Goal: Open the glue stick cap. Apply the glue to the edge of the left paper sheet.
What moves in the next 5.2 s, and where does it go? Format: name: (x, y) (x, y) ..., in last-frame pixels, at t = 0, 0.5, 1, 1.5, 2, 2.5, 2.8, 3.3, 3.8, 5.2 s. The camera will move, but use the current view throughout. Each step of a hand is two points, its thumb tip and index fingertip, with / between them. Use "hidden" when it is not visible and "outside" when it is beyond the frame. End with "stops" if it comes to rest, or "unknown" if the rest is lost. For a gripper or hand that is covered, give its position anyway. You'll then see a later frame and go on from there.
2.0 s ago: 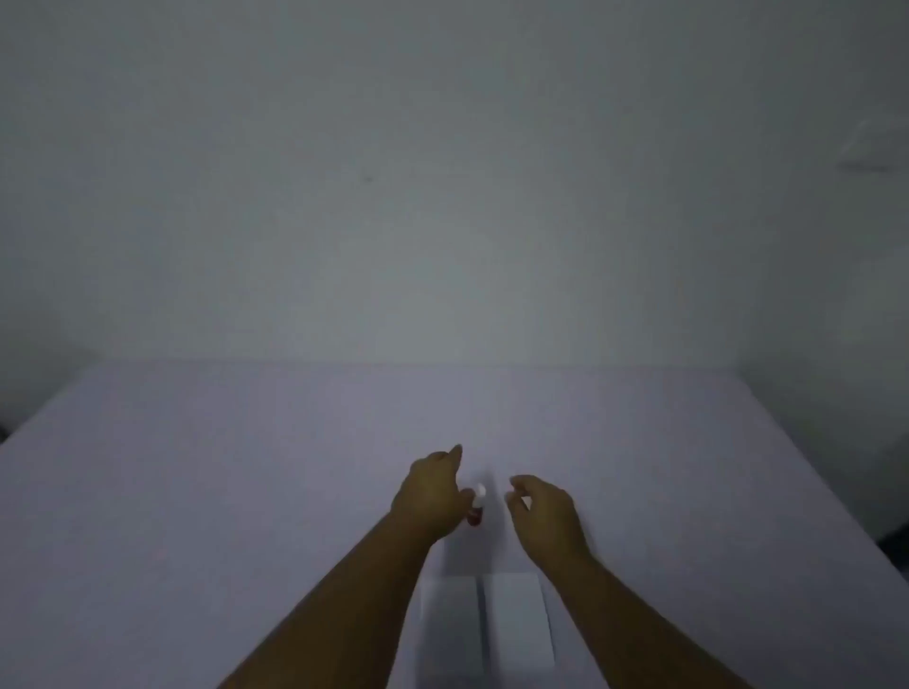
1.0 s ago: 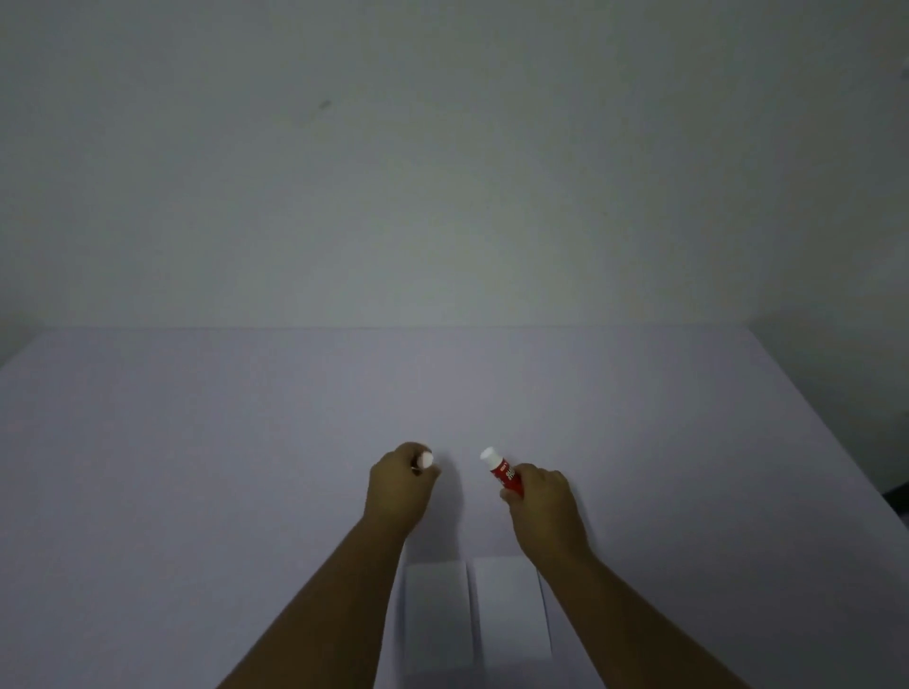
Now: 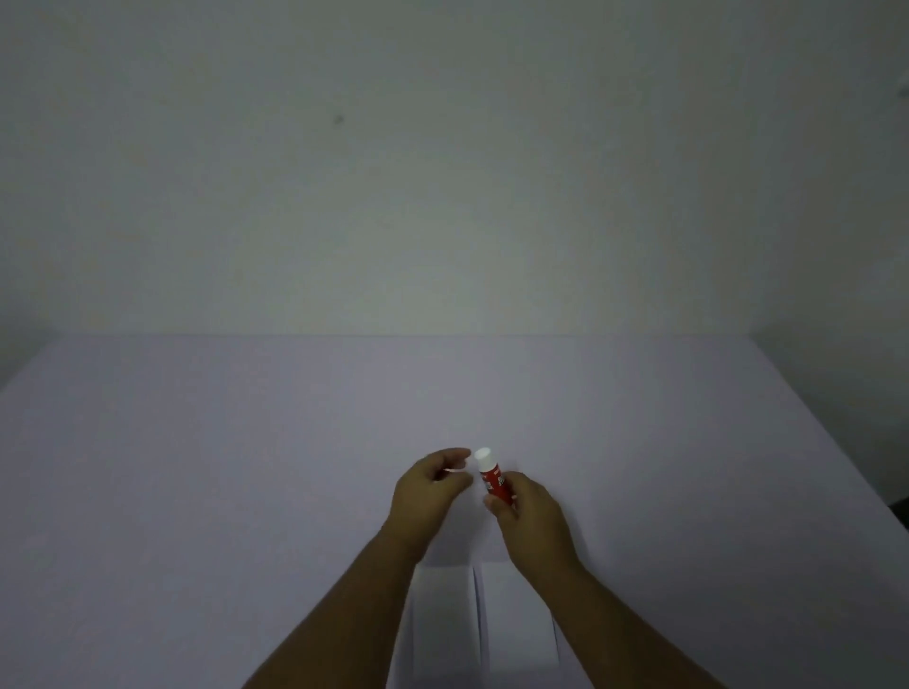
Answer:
red and white glue stick: (494, 479) (480, 478) (489, 485) (482, 492) (487, 494) (489, 496) (488, 496) (488, 500) (518, 513) (446, 574)
left hand: (466, 475)/(467, 454) (465, 443)/(470, 447) (477, 449)/(480, 449) (470, 455)/(477, 460) (476, 457)/(483, 461) (476, 457)/(484, 463) (477, 459)/(485, 464) (475, 465)/(482, 468) (441, 591)/(435, 562) (435, 662)/(428, 567)
right hand: (486, 492)/(490, 479) (488, 504)/(494, 483) (511, 497)/(483, 516) (504, 502)/(479, 527) (505, 502)/(484, 528) (514, 499)/(479, 546) (513, 501)/(480, 539) (511, 501)/(473, 531) (530, 527)/(524, 528) (447, 563)/(453, 557)

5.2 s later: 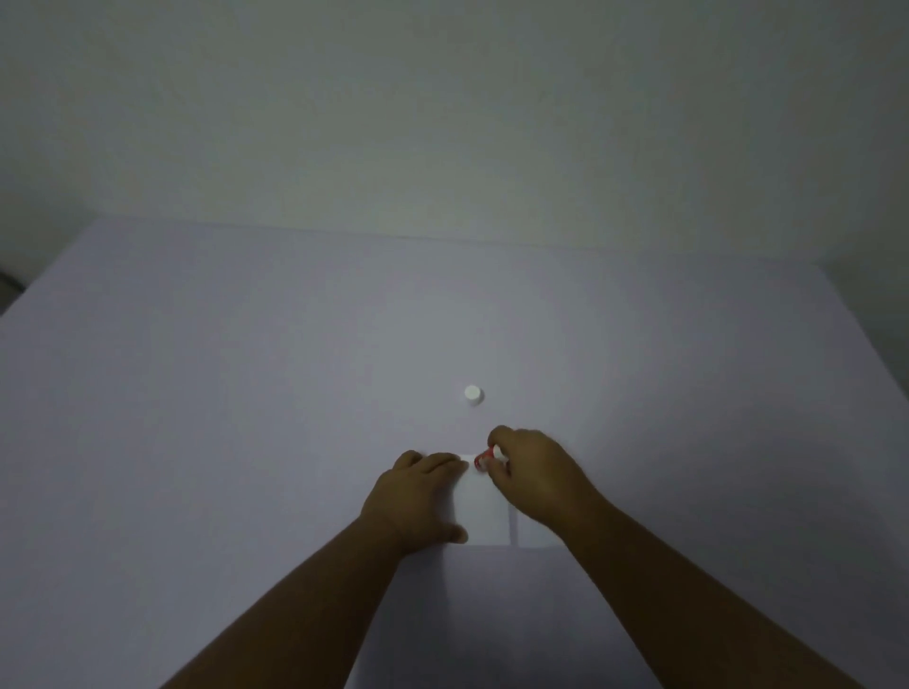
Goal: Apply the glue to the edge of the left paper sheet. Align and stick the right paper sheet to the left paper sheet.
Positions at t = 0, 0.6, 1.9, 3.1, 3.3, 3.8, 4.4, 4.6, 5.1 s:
red and white glue stick: (487, 457) (500, 463) (486, 471) (510, 468) (531, 441) (531, 387) (516, 386) stops
right hand: (486, 449)/(491, 446) (498, 456)/(505, 454) (481, 464)/(488, 458) (511, 464)/(515, 459) (548, 436)/(544, 439) (516, 398)/(528, 390) (516, 409)/(525, 374) (540, 445)/(536, 430) (510, 516)/(510, 497)

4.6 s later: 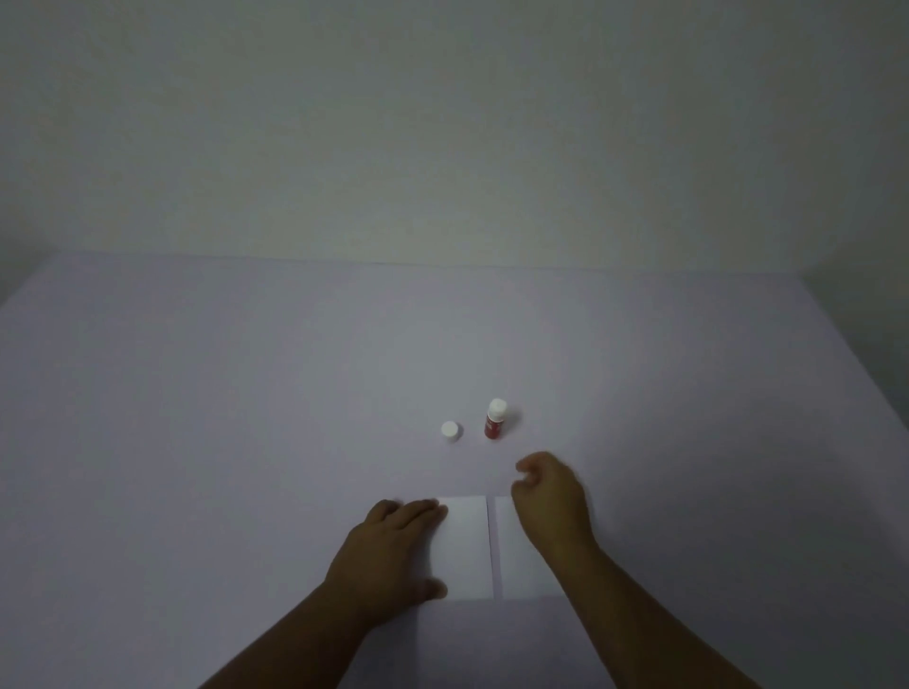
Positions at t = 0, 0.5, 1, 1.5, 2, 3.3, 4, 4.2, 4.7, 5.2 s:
white paper sheet with blue marks on one side: (460, 548) (460, 548) (460, 548) (460, 546) (479, 533) (538, 547) stops
left hand: (443, 585)/(441, 496) (442, 573)/(441, 498) (439, 566)/(441, 499) (439, 542)/(430, 490) (460, 526)/(460, 534) (511, 551)/(506, 577) (510, 553)/(499, 583) (508, 554)/(497, 584) (512, 551)/(500, 581) (514, 547)/(502, 574)
right hand: (522, 485)/(518, 468) (493, 566)/(493, 543) (490, 569)/(491, 552) (493, 552)/(487, 560) (508, 536)/(502, 527) (565, 559)/(564, 574) (561, 556)/(574, 580) (558, 554)/(574, 579) (563, 554)/(579, 580) (567, 557)/(581, 583)

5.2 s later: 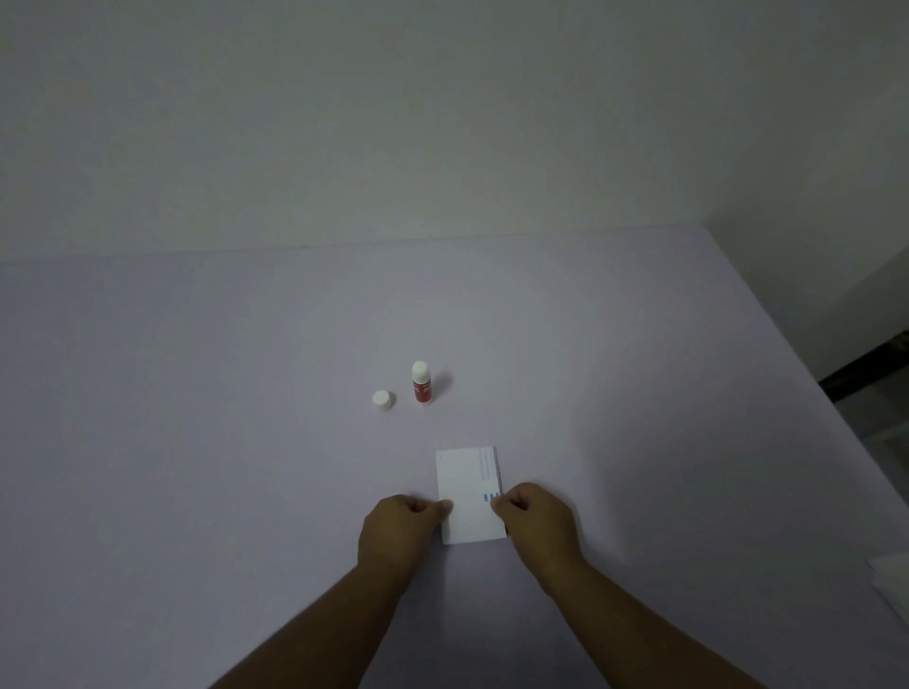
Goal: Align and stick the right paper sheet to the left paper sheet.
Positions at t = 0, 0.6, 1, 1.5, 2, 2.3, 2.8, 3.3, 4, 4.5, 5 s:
left hand: (447, 496)/(436, 522) (448, 498)/(433, 527) (446, 498)/(433, 516) (454, 501)/(451, 449) (457, 527)/(449, 451) stops
right hand: (495, 498)/(506, 518) (495, 499)/(507, 520) (497, 500)/(508, 518) (491, 496)/(503, 510) (474, 537)/(474, 498) (465, 552)/(468, 503) (481, 597)/(475, 542) (486, 591)/(476, 536) (473, 495)/(467, 445) (471, 517)/(467, 468) (483, 495)/(474, 445)

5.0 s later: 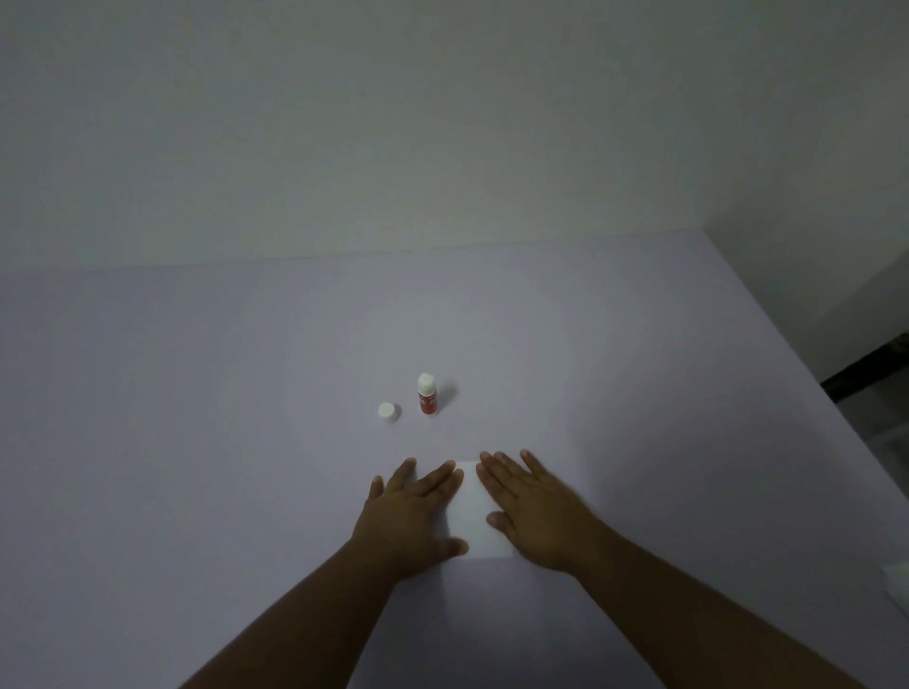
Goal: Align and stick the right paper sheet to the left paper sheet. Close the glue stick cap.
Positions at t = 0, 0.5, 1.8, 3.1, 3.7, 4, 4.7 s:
red and white glue stick: (428, 396) (428, 396) (429, 385) (409, 406) (411, 401) (412, 400) (436, 387)
left hand: (465, 541)/(456, 464) (464, 533)/(456, 467) (421, 365)/(423, 381) (396, 382)/(397, 397) (397, 378)/(400, 387) (400, 373)/(399, 384) (386, 367)/(391, 371)
right hand: (490, 508)/(480, 457) (480, 510)/(475, 457) (452, 400)/(448, 403) (422, 428)/(422, 422) (424, 425)/(428, 424) (429, 413)/(417, 418) (438, 412)/(447, 406)

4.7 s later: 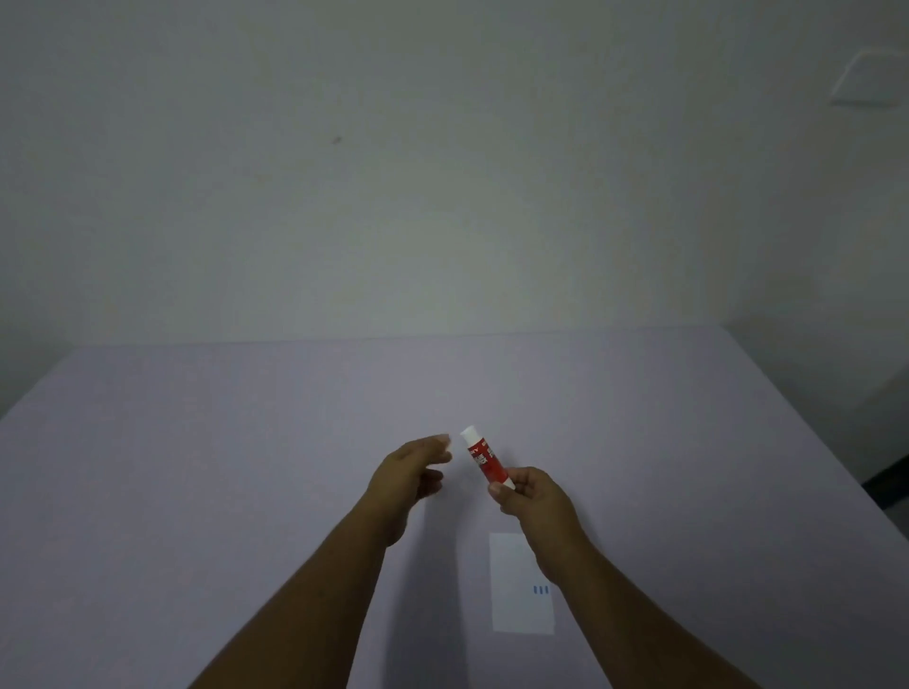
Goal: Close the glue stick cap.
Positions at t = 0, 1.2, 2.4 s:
red and white glue stick: (487, 459) (489, 477) (489, 478)
small white cap: hidden (458, 453) (487, 466)
left hand: (446, 438)/(447, 442) (451, 439)/(456, 433) (444, 467)/(445, 458)

